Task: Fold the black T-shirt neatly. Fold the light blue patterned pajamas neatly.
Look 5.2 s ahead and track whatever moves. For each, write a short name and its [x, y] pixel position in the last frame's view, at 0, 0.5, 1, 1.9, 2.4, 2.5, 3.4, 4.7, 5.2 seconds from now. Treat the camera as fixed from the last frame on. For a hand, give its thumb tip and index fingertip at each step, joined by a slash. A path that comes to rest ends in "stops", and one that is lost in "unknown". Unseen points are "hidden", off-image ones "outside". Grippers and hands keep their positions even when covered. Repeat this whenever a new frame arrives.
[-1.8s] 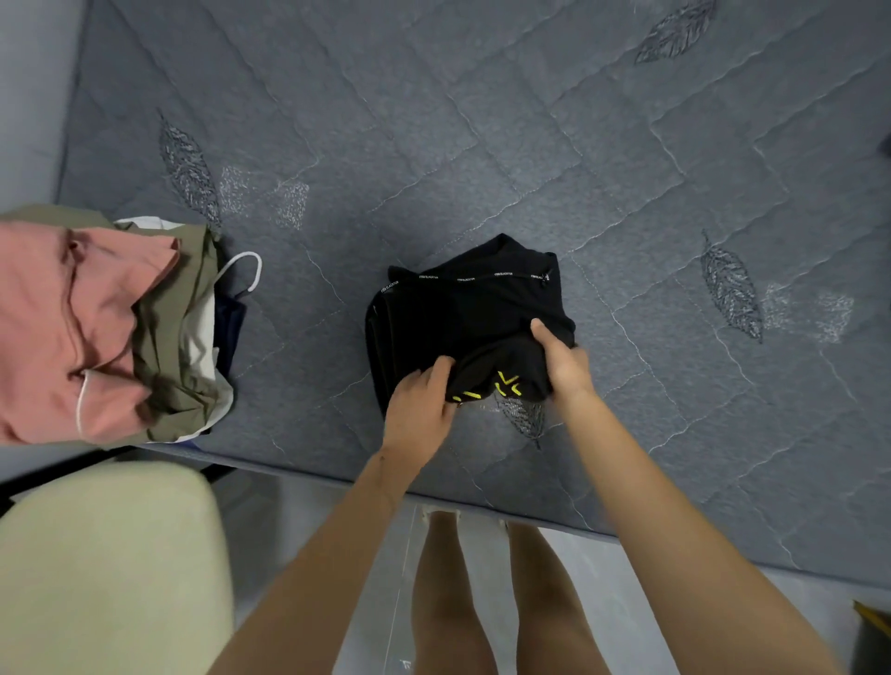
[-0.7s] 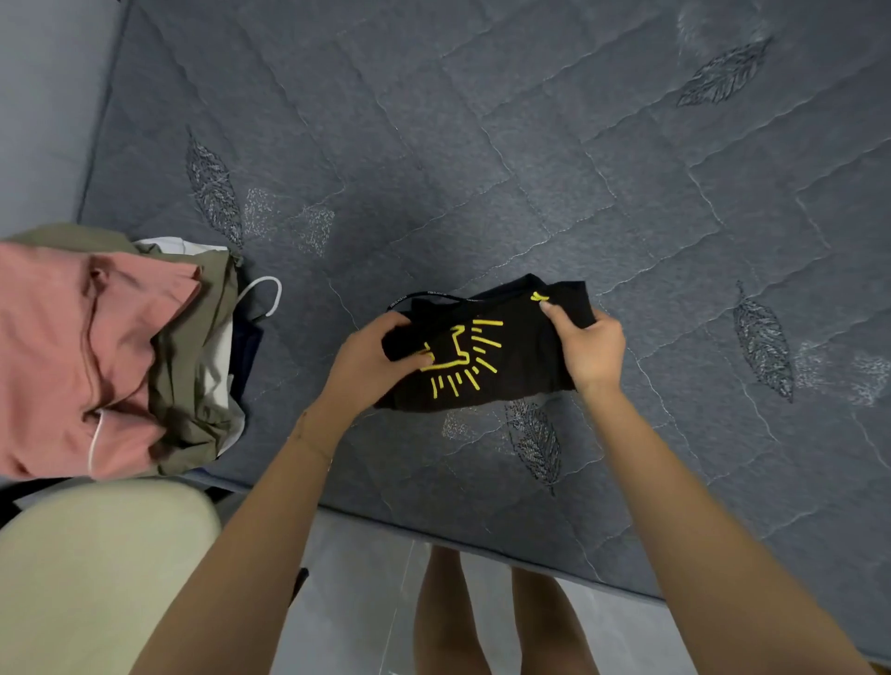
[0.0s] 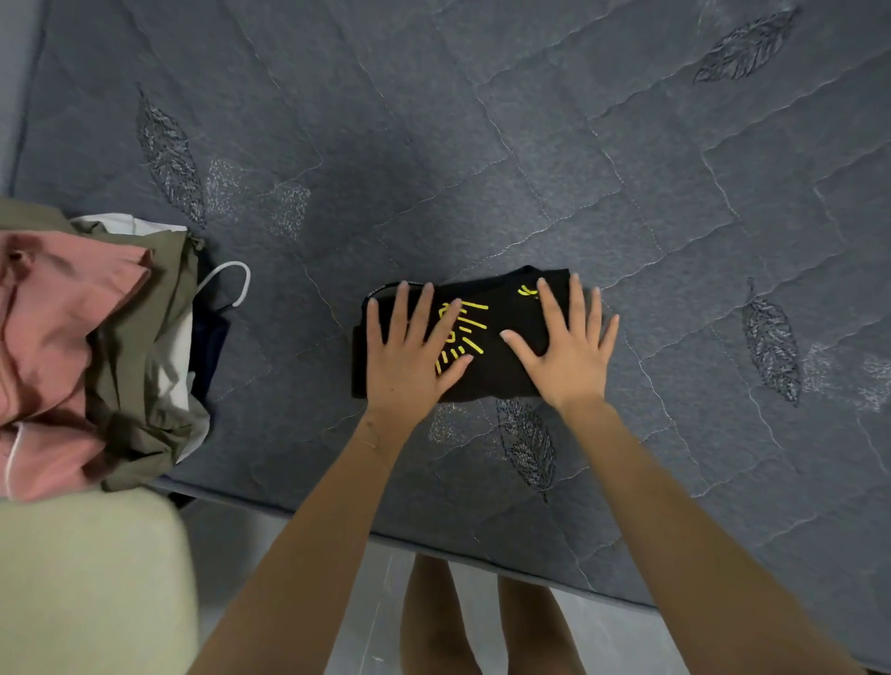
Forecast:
black T-shirt with yellow print: [476, 338] [474, 344] [449, 382] outside outside outside outside outside outside
left hand: [462, 351]/[446, 302] [424, 348]/[377, 327] [357, 390]/[344, 365] outside outside outside outside outside outside
right hand: [504, 331]/[540, 280] [517, 338]/[563, 307] [528, 343]/[524, 321] outside outside outside outside/[82, 337] outside/[527, 604] outside

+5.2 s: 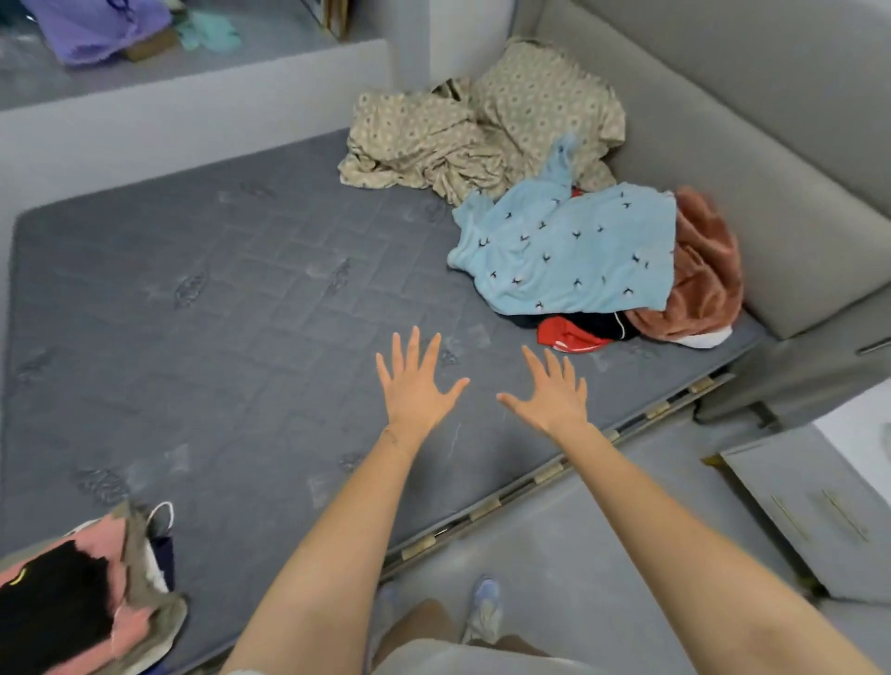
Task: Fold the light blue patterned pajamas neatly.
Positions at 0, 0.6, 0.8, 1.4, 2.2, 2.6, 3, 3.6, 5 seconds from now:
light blue patterned pajama top: [568, 248] [568, 248] [568, 248] [568, 248] [573, 242] [575, 220] [548, 223] [397, 307] [220, 410]
left hand: [464, 377]/[433, 333] [565, 302]/[546, 260] [581, 280]/[563, 241] [589, 256]/[560, 237] [518, 275]/[507, 275] [525, 231]/[524, 238] [513, 193]/[517, 202] [309, 236]/[307, 258] [187, 365]/[173, 386]
right hand: [499, 391]/[527, 343] [619, 316]/[655, 284] [636, 293]/[668, 265] [614, 251]/[622, 224] [551, 250]/[556, 251] [563, 221]/[576, 224] [551, 188]/[573, 195] [386, 215]/[420, 230] [231, 362]/[243, 365]

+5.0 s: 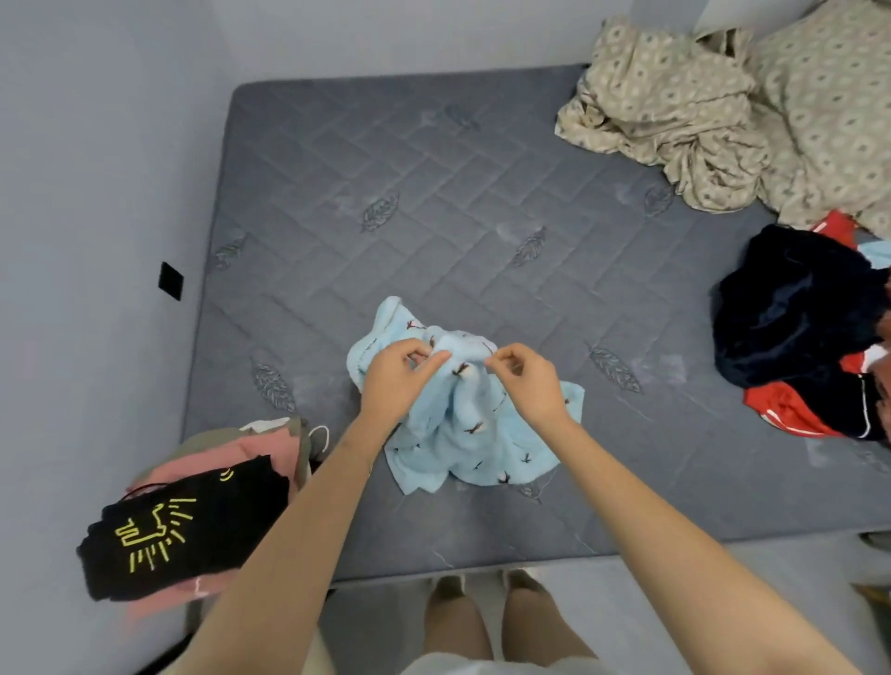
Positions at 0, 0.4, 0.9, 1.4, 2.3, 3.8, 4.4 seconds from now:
light blue patterned pajama top: [462, 411] [444, 400] [443, 393] [454, 392] [471, 404] [436, 357] [457, 346]
left hand: [447, 352]/[429, 371] [397, 390]/[374, 388] [398, 387]/[396, 380] [436, 387]/[443, 380] [420, 307]/[423, 322] [317, 112]/[323, 158] [337, 79]/[351, 129]
right hand: [486, 361]/[492, 364] [440, 390]/[462, 355] [417, 373]/[435, 355] [430, 351]/[446, 352] [485, 327]/[484, 316] [462, 300]/[476, 320] [516, 249]/[516, 265]

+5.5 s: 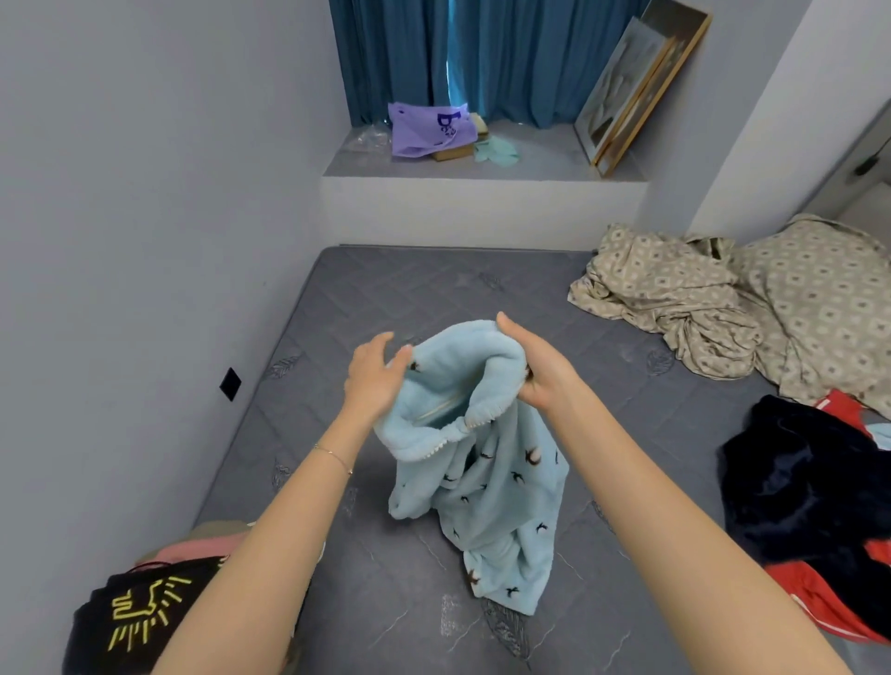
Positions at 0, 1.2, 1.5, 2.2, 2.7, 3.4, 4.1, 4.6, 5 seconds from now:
light blue patterned pajama top: [480, 452] [481, 431] [491, 417] [486, 438] [463, 470] [464, 515] outside [523, 553] [499, 486]
left hand: [407, 347]/[400, 343] [427, 361]/[426, 345] [461, 410]/[451, 380] [443, 373]/[445, 388] [421, 411]/[410, 416] [414, 368]/[399, 385] [448, 466]/[407, 488] [470, 411]/[449, 424] [473, 388]/[465, 393]
right hand: [498, 316]/[473, 333] [500, 340]/[500, 343] [526, 305]/[513, 316] [523, 340]/[519, 362] [510, 422]/[529, 443] [537, 391]/[579, 434] [701, 469]/[804, 552] [571, 409]/[601, 438] [547, 397]/[547, 407]

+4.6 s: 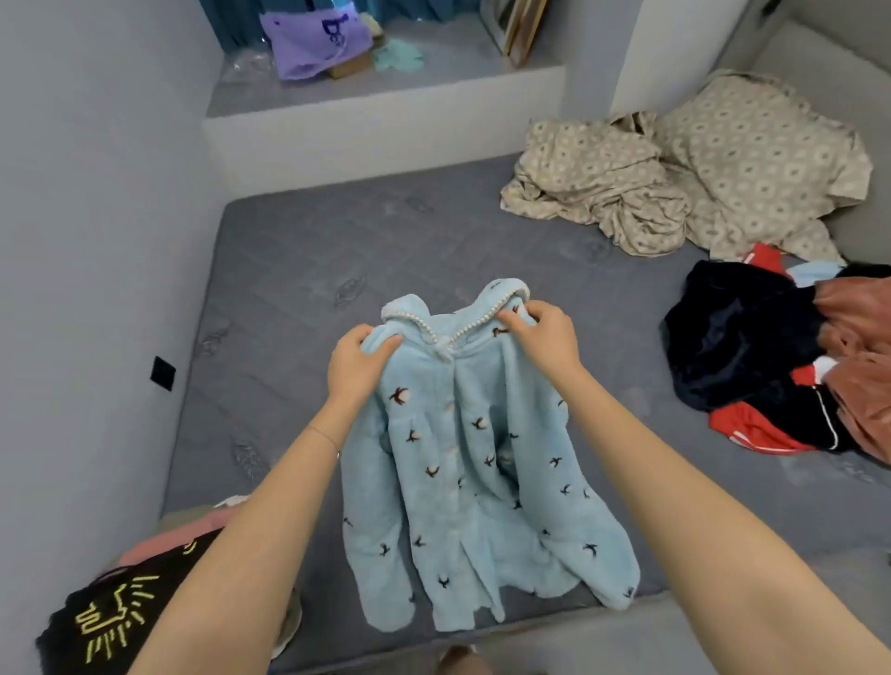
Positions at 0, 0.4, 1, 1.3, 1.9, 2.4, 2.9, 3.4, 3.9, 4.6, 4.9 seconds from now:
light blue patterned pajama top: [471, 459] [454, 405] [453, 420] [456, 437] [476, 418] [473, 414] [473, 400] [487, 391] [491, 392] [460, 434] [460, 434]
left hand: [398, 334]/[377, 353] [411, 316]/[403, 322] [445, 364]/[435, 345] [478, 369]/[480, 357] [518, 344]/[517, 346] [532, 331]/[532, 332] [570, 338]/[568, 341] [614, 356]/[610, 360] [612, 348]/[610, 354] [533, 368]/[522, 348] [473, 381]/[458, 362]
right hand: [501, 307]/[535, 330] [487, 307]/[488, 318] [476, 361]/[492, 347] [504, 389]/[523, 386] [551, 355]/[548, 360] [576, 369]/[573, 378] [584, 368]/[593, 371] [625, 365]/[637, 376] [671, 368]/[680, 375] [566, 367]/[582, 348] [508, 376]/[521, 351]

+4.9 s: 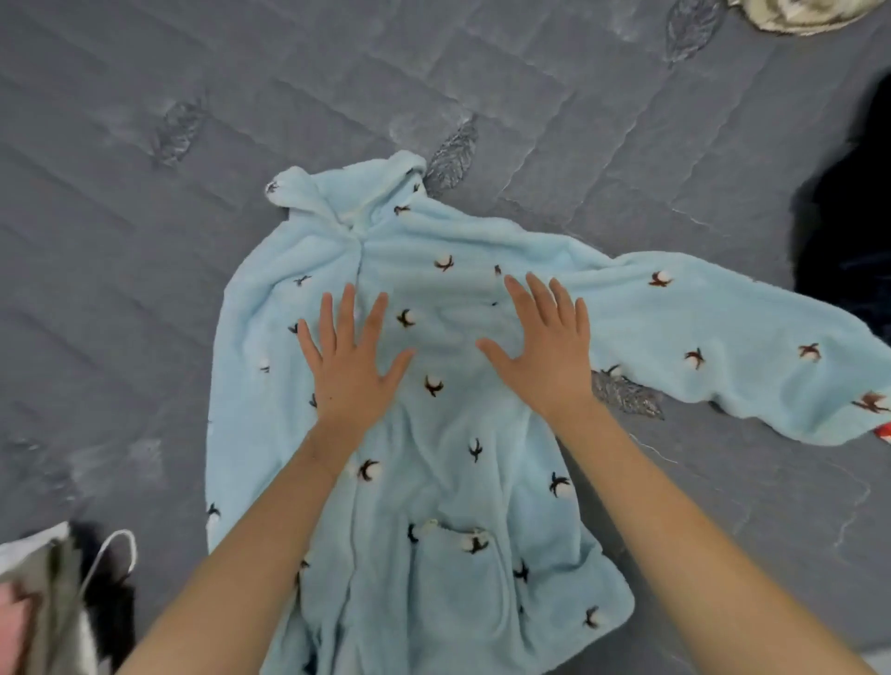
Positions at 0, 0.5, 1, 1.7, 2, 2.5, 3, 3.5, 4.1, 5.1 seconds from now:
light blue patterned pajama top: [397, 418] [397, 418] [407, 420] [386, 401] [405, 402] [380, 398] [365, 399] [352, 400] [404, 402] [404, 402]
left hand: [407, 345]/[379, 299] [270, 422]/[234, 385] [204, 434]/[211, 430] [72, 384]/[81, 394] [101, 414]/[102, 443] [63, 419]/[34, 457] [7, 459]/[24, 464] outside [34, 439]/outside [306, 516]/[279, 484]
right hand: [481, 336]/[511, 278] [320, 406]/[331, 339] [250, 414]/[248, 353] [136, 380]/[117, 344] [156, 368]/[171, 364] [74, 393]/[93, 389] outside/[28, 426] outside/[8, 406] [50, 430]/[65, 366] [385, 521]/[407, 449]

